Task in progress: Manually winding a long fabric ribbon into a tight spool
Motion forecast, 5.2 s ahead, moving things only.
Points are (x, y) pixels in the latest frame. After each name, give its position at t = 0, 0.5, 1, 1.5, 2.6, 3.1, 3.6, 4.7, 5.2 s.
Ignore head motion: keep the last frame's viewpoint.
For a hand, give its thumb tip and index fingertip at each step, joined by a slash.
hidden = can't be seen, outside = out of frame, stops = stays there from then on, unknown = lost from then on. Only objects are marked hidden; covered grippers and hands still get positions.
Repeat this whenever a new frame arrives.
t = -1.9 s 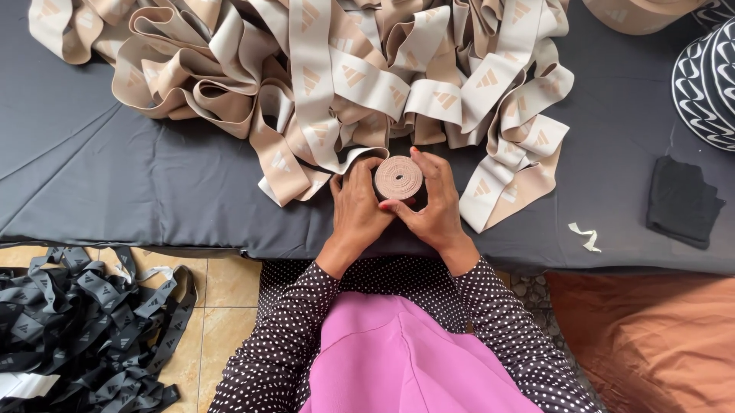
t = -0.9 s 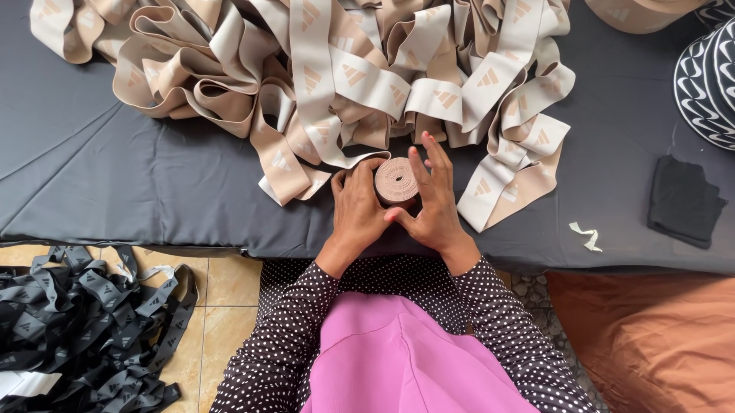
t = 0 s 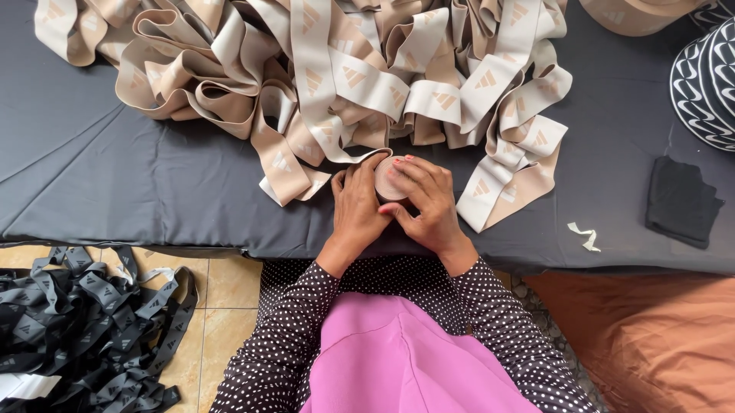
right hand: (377, 210)/(388, 174) (389, 197)/(387, 177) (377, 205)/(390, 163) (385, 201)/(412, 151) (386, 198)/(419, 147) (381, 202)/(421, 145) (384, 209)/(428, 148) (385, 203)/(410, 153) (377, 207)/(404, 153)

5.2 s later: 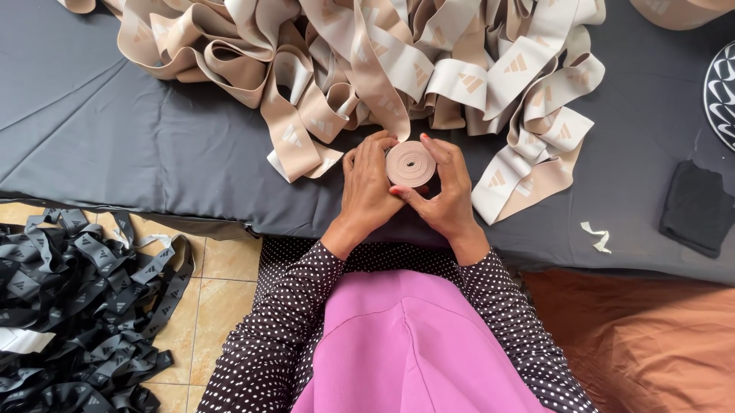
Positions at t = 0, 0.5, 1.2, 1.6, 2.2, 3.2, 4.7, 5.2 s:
right hand: (389, 189)/(424, 135) (395, 187)/(430, 135) (382, 217)/(388, 157) (380, 221)/(392, 154) (386, 211)/(402, 144) (389, 198)/(405, 137) (386, 205)/(411, 140) (385, 203)/(393, 154)

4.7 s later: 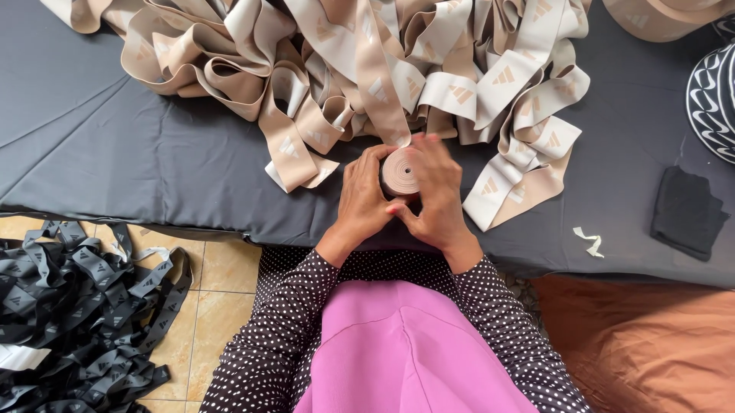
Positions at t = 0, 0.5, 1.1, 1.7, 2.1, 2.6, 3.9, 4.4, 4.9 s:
right hand: (384, 212)/(407, 150) (384, 210)/(390, 163) (394, 191)/(427, 146) (388, 210)/(398, 160) (388, 199)/(431, 144) (394, 199)/(440, 141) (377, 211)/(386, 162) (391, 188)/(424, 145) (392, 199)/(424, 149)

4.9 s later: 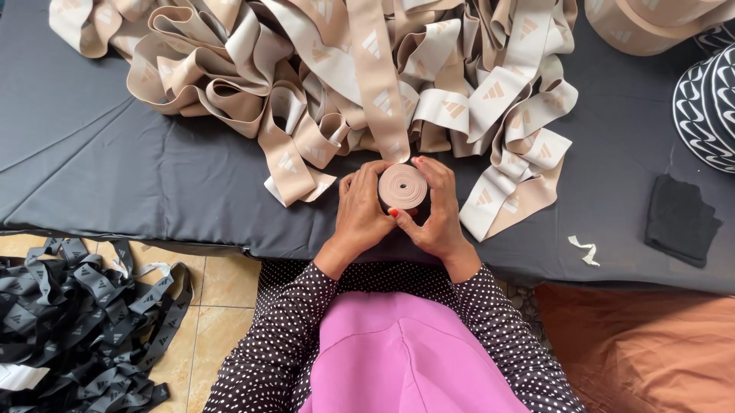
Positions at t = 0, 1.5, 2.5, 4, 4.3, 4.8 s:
right hand: (388, 210)/(418, 161) (384, 218)/(412, 161) (374, 227)/(381, 177) (379, 219)/(427, 154) (388, 199)/(428, 155) (397, 202)/(422, 155)

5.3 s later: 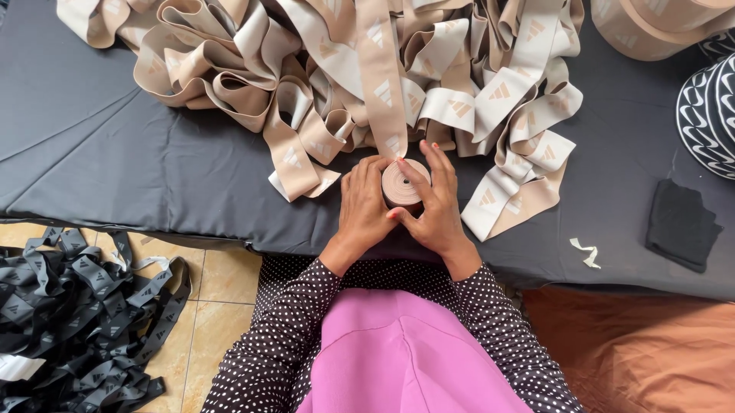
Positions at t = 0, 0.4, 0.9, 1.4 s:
right hand: (385, 213)/(398, 158) (386, 205)/(423, 154) stops

